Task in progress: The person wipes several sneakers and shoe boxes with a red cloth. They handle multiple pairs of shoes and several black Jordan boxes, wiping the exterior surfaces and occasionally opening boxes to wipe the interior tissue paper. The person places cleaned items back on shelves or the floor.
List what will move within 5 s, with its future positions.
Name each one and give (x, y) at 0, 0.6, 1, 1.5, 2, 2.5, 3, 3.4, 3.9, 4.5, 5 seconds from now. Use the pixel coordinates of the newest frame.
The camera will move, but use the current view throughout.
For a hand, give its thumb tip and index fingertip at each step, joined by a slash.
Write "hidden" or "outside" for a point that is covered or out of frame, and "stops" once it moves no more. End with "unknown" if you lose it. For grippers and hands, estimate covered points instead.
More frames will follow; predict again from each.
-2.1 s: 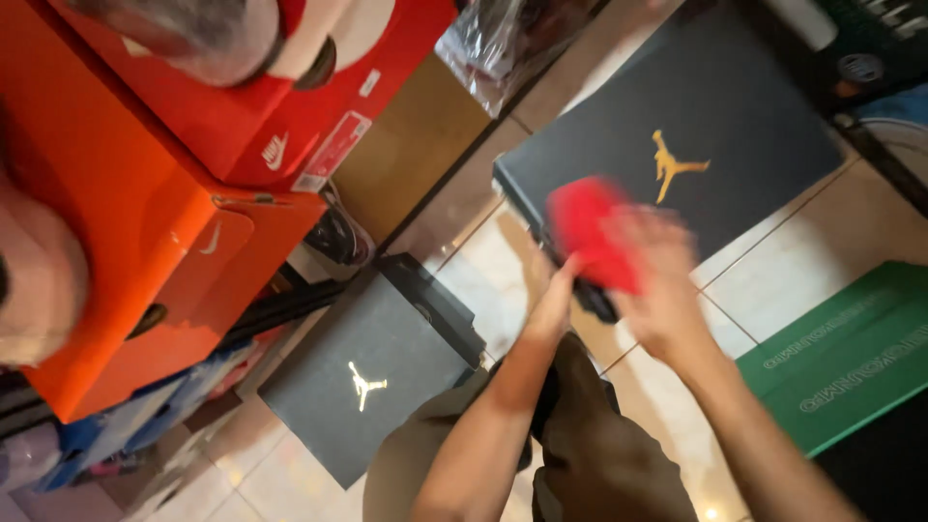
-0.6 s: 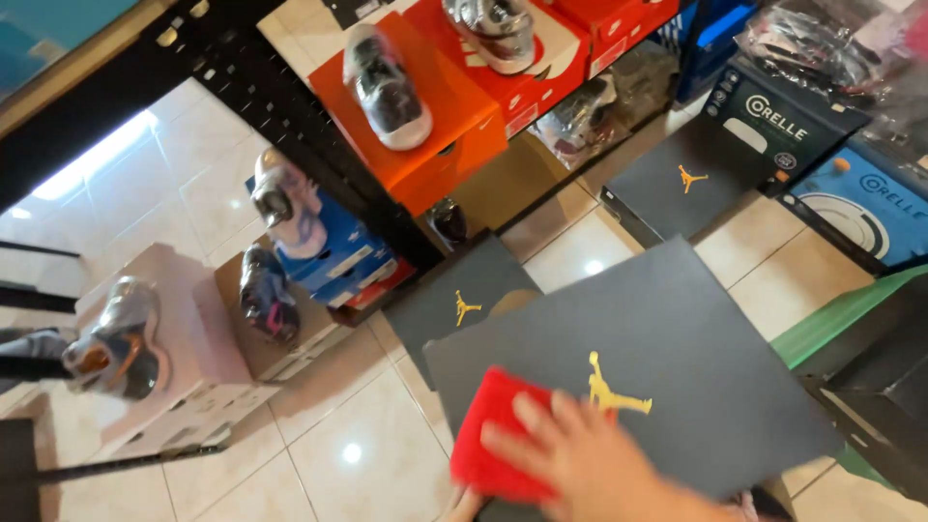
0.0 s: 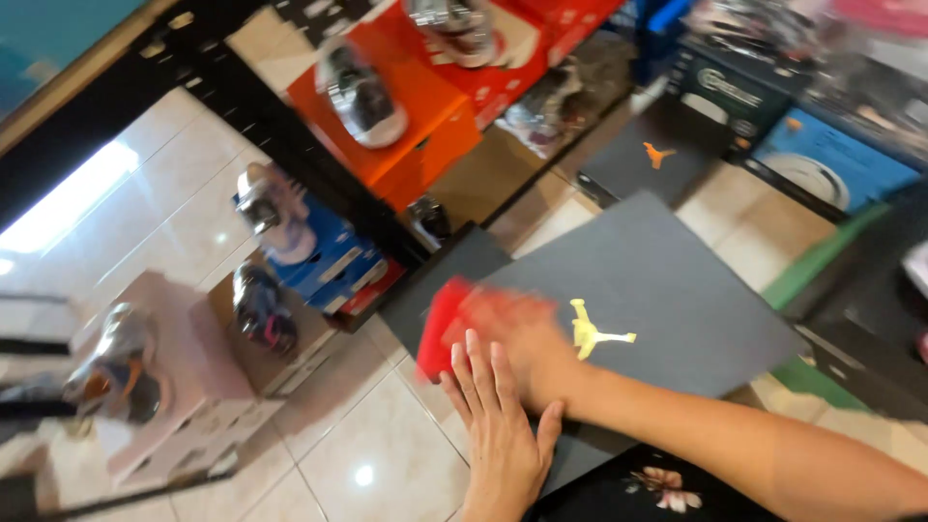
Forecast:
red cloth: (452, 328) (506, 440) (676, 239) outside (639, 400) (644, 388) (665, 367) (665, 367) (665, 367) hidden hidden
black Jordan shoe box: (597, 336) (583, 335) (574, 330) (549, 325) (497, 318) (484, 293) (512, 251) (575, 178) (613, 142) (736, 225) (723, 210)
left hand: (564, 402)/(498, 345) (495, 293)/(464, 249) (493, 282)/(481, 289) (447, 306)/(451, 315) (406, 358)/(418, 373) (403, 390)/(421, 385) unknown
right hand: (482, 366)/(460, 335) (542, 465)/(495, 420) (652, 306)/(662, 241) (640, 509)/(573, 508) (647, 466)/(636, 426) (619, 374)/(614, 333) (622, 260)/(600, 250) (669, 253)/(606, 251) (730, 227)/(672, 239) (804, 274)/(779, 297) (755, 271)/(719, 270)

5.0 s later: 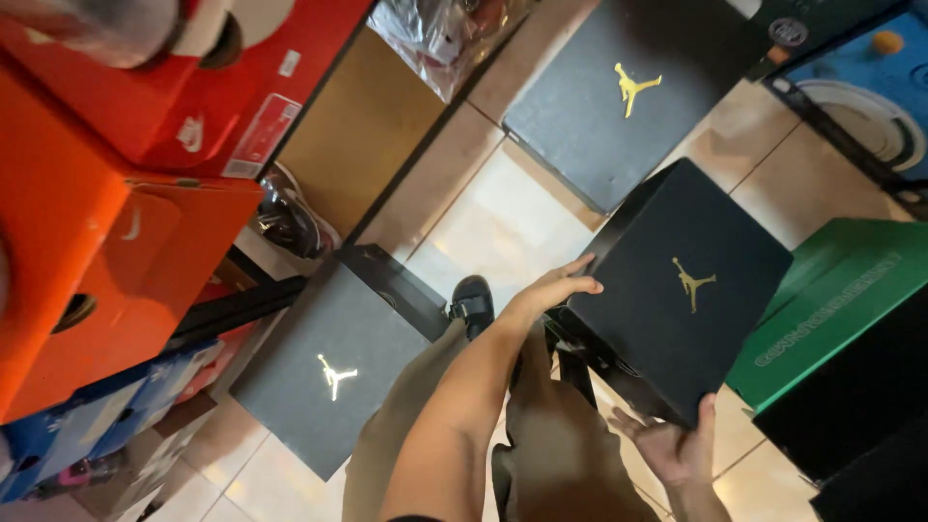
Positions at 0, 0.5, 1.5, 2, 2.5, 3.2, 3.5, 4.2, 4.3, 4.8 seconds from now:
black Jordan shoe box: (682, 290) (713, 259) (745, 241) (761, 227) (769, 197) stops
black Jordan shoe box: (632, 90) (632, 90) (632, 90) (632, 90) (632, 90) (575, 90) (537, 90) (512, 140) (501, 143) (501, 260)
left hand: (596, 287)/(595, 260) (599, 239)/(578, 223) (600, 430)/(617, 389) (588, 409)/(607, 378) (587, 405)/(605, 375) (491, 181)/(464, 192) (483, 172)/(469, 179) (413, 174)/(451, 197) (403, 175)/(434, 190) (397, 283)/(392, 272)
right hand: (715, 395)/(666, 370) (717, 371)/(682, 358) (692, 303)/(666, 276) (713, 295)/(695, 279) (648, 265)/(632, 266) (542, 219)/(592, 213) (643, 142)/(679, 97) (637, 134)/(652, 140) (622, 136)/(638, 149) (640, 243)/(653, 263)

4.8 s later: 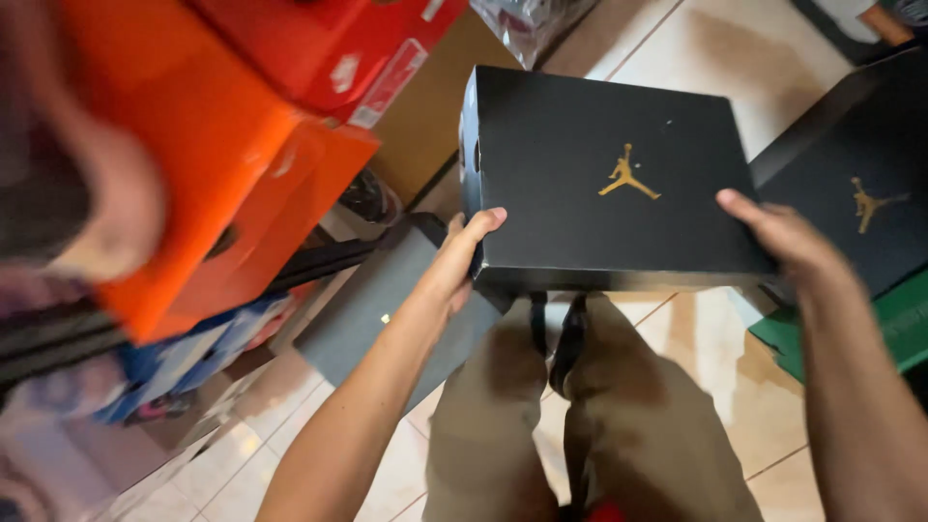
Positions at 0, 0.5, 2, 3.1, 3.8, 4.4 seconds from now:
red cloth: (597, 513) (597, 513) (678, 521) outside outside outside
black Jordan shoe box: (621, 177) outside outside outside outside outside
left hand: (493, 214)/(474, 215) outside outside outside outside outside/(318, 490)
right hand: (730, 194)/(737, 220) (916, 478)/outside outside outside outside outside

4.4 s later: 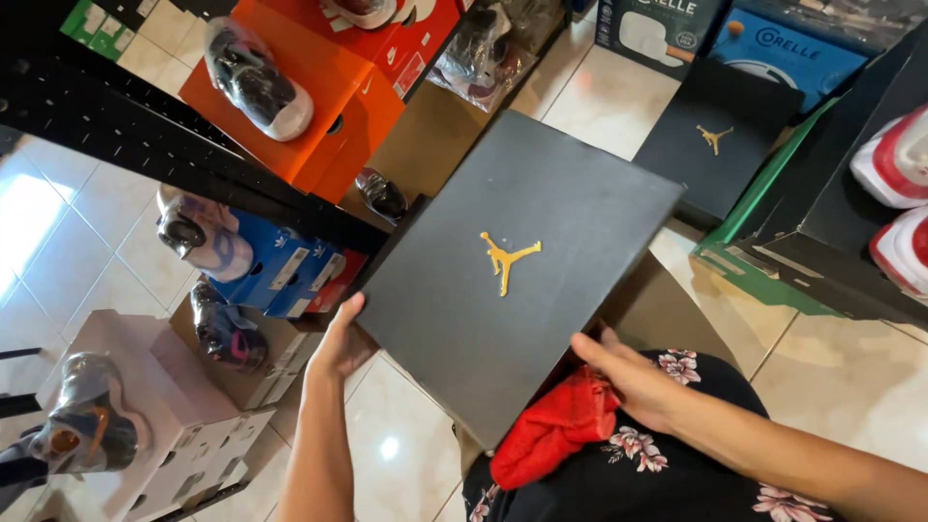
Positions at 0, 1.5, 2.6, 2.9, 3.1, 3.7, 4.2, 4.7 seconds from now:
black Jordan shoe box: (515, 264) (720, 116) (731, 80) (719, 75) (714, 80) (728, 105) (725, 104) (729, 89)
left hand: (361, 301)/(380, 292) (626, 153)/(623, 160) (663, 118)/(642, 137) (640, 147)/(631, 154) (638, 157)/(632, 158) (673, 163)/(659, 152) (668, 169)/(660, 154) (417, 230)/(408, 209)
right hand: (584, 339)/(578, 329) (757, 234)/(697, 248) (730, 162)/(704, 189) (683, 176)/(681, 173) (714, 160)/(733, 139) (743, 186)/(780, 169) (750, 187)/(787, 168) (707, 165)/(735, 150)

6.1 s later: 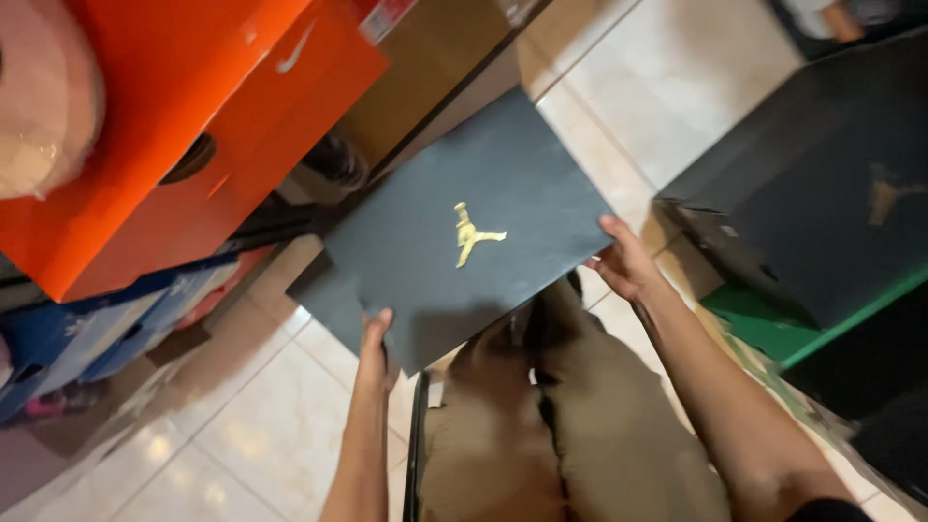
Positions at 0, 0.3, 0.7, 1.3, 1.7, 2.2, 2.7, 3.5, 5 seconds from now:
black Jordan shoe box: (471, 235) (624, 193) (838, 268) (846, 245) (902, 250) (888, 232) (864, 223) (703, 281) (703, 281)
small black Jordan shoe box: (322, 297) (322, 297) (322, 297) (322, 297) (322, 297) (322, 297) (322, 297) (322, 297) (500, 191)
left hand: (385, 302)/(371, 301) (495, 253)/(443, 222) (718, 313)/(615, 270) (697, 262)/(630, 234) (741, 284)/(713, 237) (758, 297)/(730, 232) (753, 287)/(727, 226) (372, 299)/(340, 313) (388, 269)/(396, 256)
right hand: (606, 213)/(588, 211) (798, 241)/(757, 215) (788, 353)/(754, 327) (765, 349)/(738, 344) (824, 359)/(797, 346) (844, 338)/(786, 311) (847, 323)/(796, 303) (550, 253)/(555, 241) (630, 224)/(645, 216)

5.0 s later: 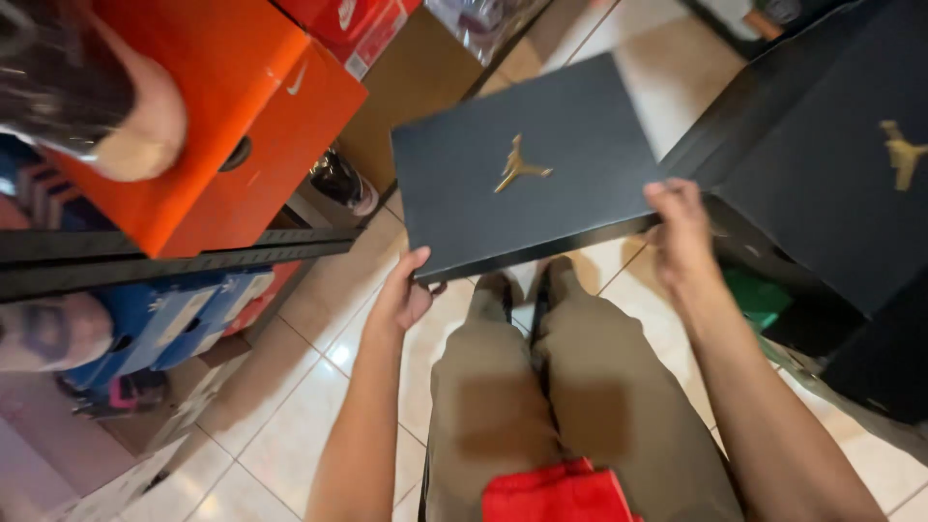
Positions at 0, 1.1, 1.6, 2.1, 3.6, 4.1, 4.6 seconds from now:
red cloth: (558, 493) (558, 493) (558, 493) (558, 493) hidden hidden outside
small black Jordan shoe box: (525, 167) outside outside outside outside stops
left hand: (426, 245)/(431, 239) (776, 469)/(734, 382) (671, 521)/(673, 475) (662, 519)/(668, 480) outside outside outside
right hand: (648, 183)/(662, 180) (777, 340)/(871, 269) (872, 282)/outside (837, 287)/(926, 196) unknown

